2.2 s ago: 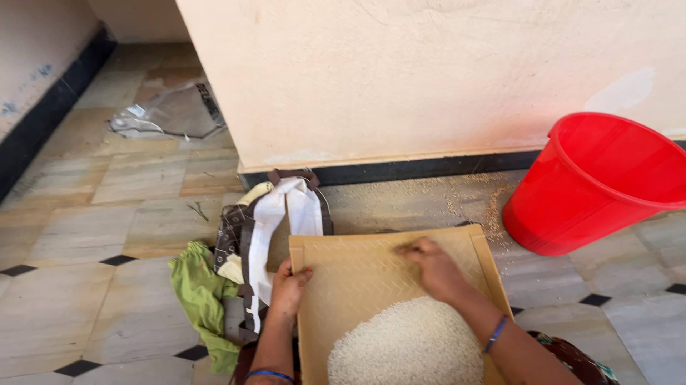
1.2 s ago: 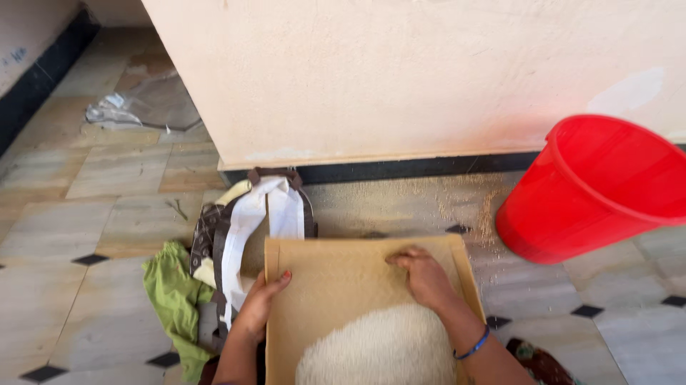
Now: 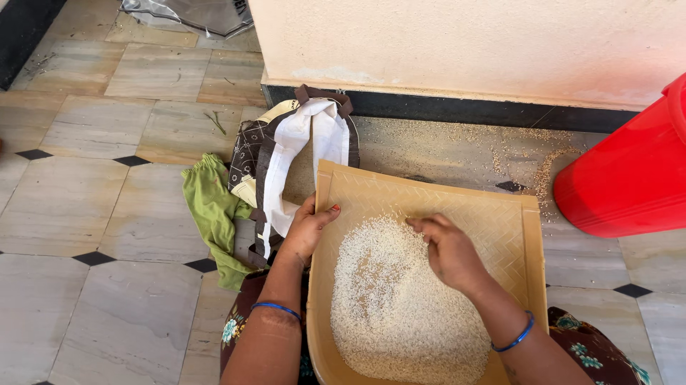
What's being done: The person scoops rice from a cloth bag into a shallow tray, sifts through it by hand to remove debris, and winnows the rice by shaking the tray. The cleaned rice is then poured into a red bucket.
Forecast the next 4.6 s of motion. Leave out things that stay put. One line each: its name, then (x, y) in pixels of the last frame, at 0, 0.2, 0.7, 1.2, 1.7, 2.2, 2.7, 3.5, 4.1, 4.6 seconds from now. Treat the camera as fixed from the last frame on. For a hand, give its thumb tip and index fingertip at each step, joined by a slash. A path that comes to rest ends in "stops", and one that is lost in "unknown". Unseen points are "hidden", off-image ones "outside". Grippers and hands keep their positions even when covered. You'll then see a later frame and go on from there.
right hand: (434, 244)/(407, 224) (448, 236)/(422, 215) (455, 234)/(432, 216) (415, 271)/(378, 267) (465, 258)/(436, 266) (459, 255)/(427, 241) (429, 292)/(424, 288) (428, 276)/(442, 275) (430, 275)/(447, 274) (415, 292)/(430, 286)

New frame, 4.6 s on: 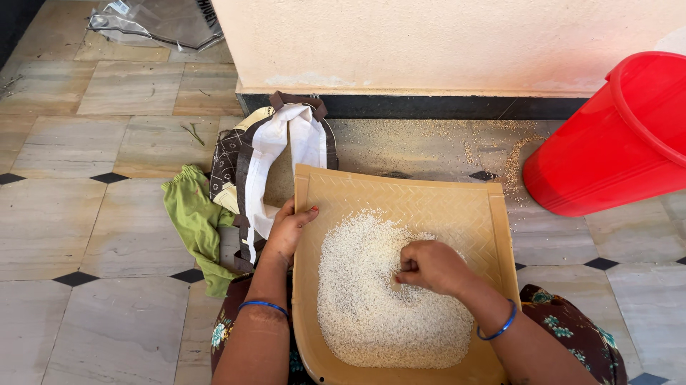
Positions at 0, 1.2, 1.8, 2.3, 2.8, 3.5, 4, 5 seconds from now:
right hand: (398, 279)/(412, 272) (411, 269)/(429, 261) (438, 230)/(434, 223) (420, 257)/(408, 261) (460, 223)/(448, 215) (414, 277)/(391, 268) (409, 279)/(377, 272) (454, 275)/(438, 273)

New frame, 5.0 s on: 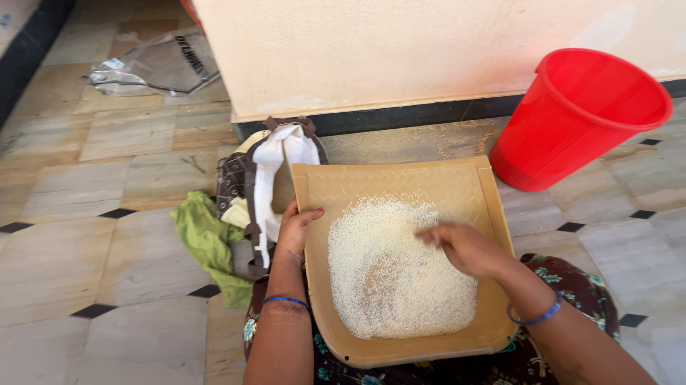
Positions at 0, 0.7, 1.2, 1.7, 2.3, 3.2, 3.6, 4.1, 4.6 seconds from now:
tan plastic winnowing tray: (405, 263) (407, 265) (410, 264) (413, 261) (413, 263) (421, 262) stops
left hand: (318, 213)/(313, 196) (323, 225)/(318, 202) (325, 224)/(321, 201) (327, 225)/(321, 198) (326, 222)/(317, 200) (396, 231)/(400, 224) (403, 238)/(404, 228) (400, 238)/(402, 238) (561, 324)/(585, 313)
right hand: (444, 244)/(431, 244) (460, 230)/(436, 216) (444, 233)/(429, 217) (375, 249)/(373, 241) (385, 239)/(381, 239) (419, 198)/(395, 221) (432, 192)/(394, 215) (430, 195)/(399, 205) (429, 193)/(405, 201)

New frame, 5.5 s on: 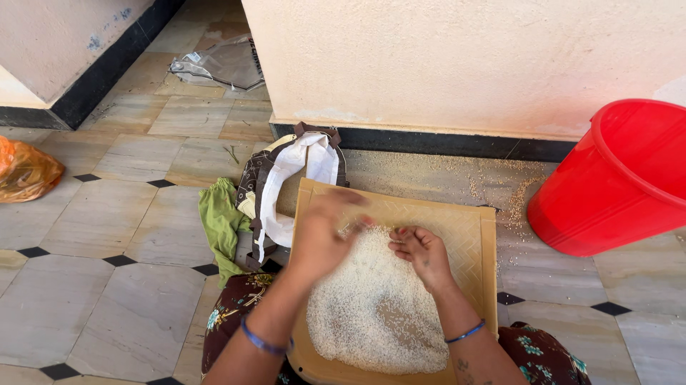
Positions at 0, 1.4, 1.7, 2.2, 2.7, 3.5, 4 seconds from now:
left hand: (369, 225)/(367, 204) (316, 224)/(320, 215) (316, 222)/(321, 213) stops
right hand: (404, 232)/(398, 232) (415, 261)/(405, 242) (399, 247)/(387, 229) (330, 335)/(313, 340) (399, 263)/(378, 236) (440, 333)/(427, 338) (415, 318)/(387, 315)

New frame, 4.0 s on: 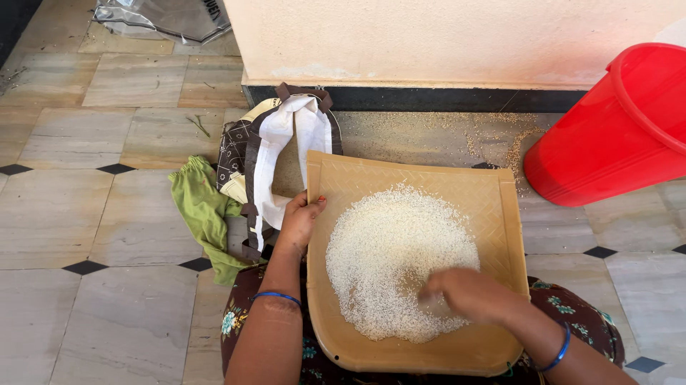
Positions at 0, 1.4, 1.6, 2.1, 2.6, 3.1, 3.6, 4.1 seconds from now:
tan plastic winnowing tray: (416, 265) (419, 262) (417, 264) (416, 257) (407, 236) (424, 206) (421, 204) (401, 200)
left hand: (323, 200)/(326, 197) (325, 200)/(329, 195) (326, 201)/(330, 196) (318, 199)/(321, 191) (311, 192)/(333, 191) (311, 164)/(329, 168) (325, 161)/(337, 169) (313, 162)/(326, 173)
right hand: (451, 296)/(420, 296) (428, 221)/(416, 199) (381, 243)/(381, 219) (521, 201)/(536, 189) (490, 194)/(487, 202) (524, 161)/(510, 182) (513, 163)/(496, 180) (494, 167)/(473, 178)

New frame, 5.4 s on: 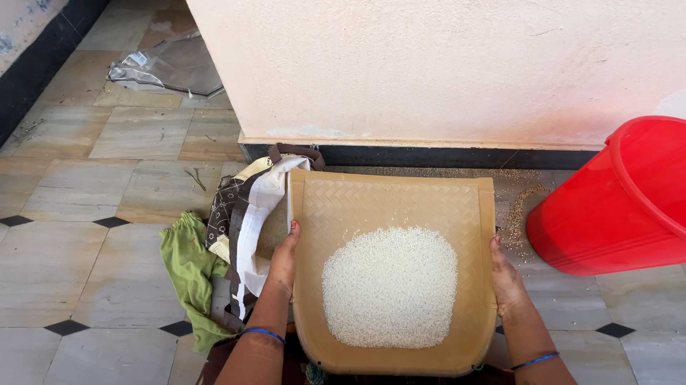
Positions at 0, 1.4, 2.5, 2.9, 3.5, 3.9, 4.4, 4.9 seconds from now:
tan plastic winnowing tray: (393, 273) (398, 263) (392, 281) (390, 285) (395, 285) (394, 281) (397, 283) (406, 303)
left hand: (295, 222)/(309, 230) (292, 223)/(312, 228) (298, 229)/(310, 236) (295, 229)/(303, 234) (290, 224)/(302, 228) (290, 225)/(302, 228) (292, 224)/(300, 226) (283, 243)/(297, 230)
right hand: (498, 237)/(471, 241) (506, 241)/(479, 237) (491, 247)/(465, 256) (488, 249)/(471, 249) (493, 243)/(476, 249) (492, 249)/(481, 259) (490, 246)/(483, 260) (504, 264)/(496, 267)

